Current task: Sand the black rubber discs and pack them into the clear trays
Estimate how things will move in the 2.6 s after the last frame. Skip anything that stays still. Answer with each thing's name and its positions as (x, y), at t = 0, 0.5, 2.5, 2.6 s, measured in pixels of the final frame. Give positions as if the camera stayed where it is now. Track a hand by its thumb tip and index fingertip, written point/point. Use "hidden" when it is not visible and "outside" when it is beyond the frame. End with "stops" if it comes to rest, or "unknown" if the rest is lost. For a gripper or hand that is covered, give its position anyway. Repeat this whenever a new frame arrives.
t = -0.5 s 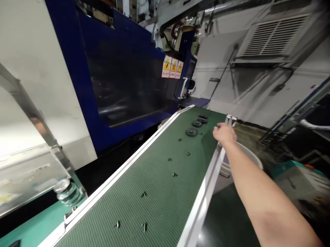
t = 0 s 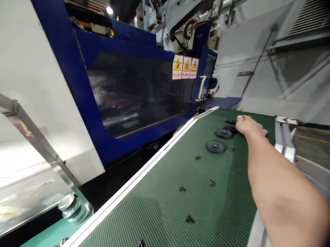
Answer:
right hand: (236, 118)/(241, 119) (233, 118)/(235, 117) unknown

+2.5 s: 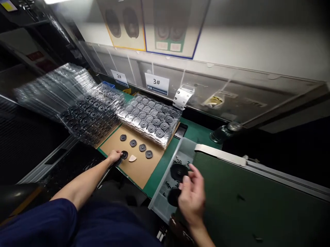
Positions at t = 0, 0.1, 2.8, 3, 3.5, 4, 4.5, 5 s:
cream sanding block: (133, 158) (133, 158) (133, 158) (133, 158) (133, 158) (137, 177) (100, 178) (98, 176)
black rubber disc: hidden (123, 153) (107, 178) (100, 198) (106, 191) (106, 172) (103, 176) (100, 177)
black rubber disc: (179, 172) (158, 164) (136, 155) stops
black rubber disc: (174, 198) (153, 183) (144, 162) stops
right hand: (189, 178)/(192, 166) (164, 166)/(166, 157) (137, 193)/(141, 193) (103, 201)/(108, 197) (109, 191)/(109, 195) (142, 178)/(147, 174) (105, 180)/(105, 178) (104, 179)/(104, 177)

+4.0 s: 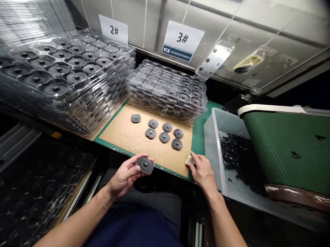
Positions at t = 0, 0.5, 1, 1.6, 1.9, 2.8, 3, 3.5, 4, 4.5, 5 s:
cream sanding block: (189, 161) (161, 172) (156, 169) (155, 181) (156, 179) (153, 170) (154, 166) (145, 179) (147, 177) (149, 173) (150, 172)
black rubber disc: (145, 165) (150, 170) (145, 175) (145, 173) (145, 171) (144, 177) (146, 172) (142, 183) (143, 183) (141, 166) (139, 165)
left hand: (141, 167)/(147, 156) (149, 178)/(151, 157) (140, 172)/(146, 159) (141, 168)/(147, 159) (141, 167)/(146, 157) (143, 168)/(150, 164) (142, 166)/(149, 159) (143, 169)/(152, 171) (143, 170)/(150, 173) (142, 176)/(137, 159) (136, 169)/(135, 154)
right hand: (189, 162)/(189, 156) (161, 176)/(156, 173) (157, 174)/(153, 172) (155, 177)/(153, 179) (157, 176)/(154, 178) (153, 174)/(148, 170) (154, 172)/(149, 169) (151, 178)/(142, 176) (151, 177)/(143, 175) (146, 172)/(143, 173) (148, 170)/(146, 173)

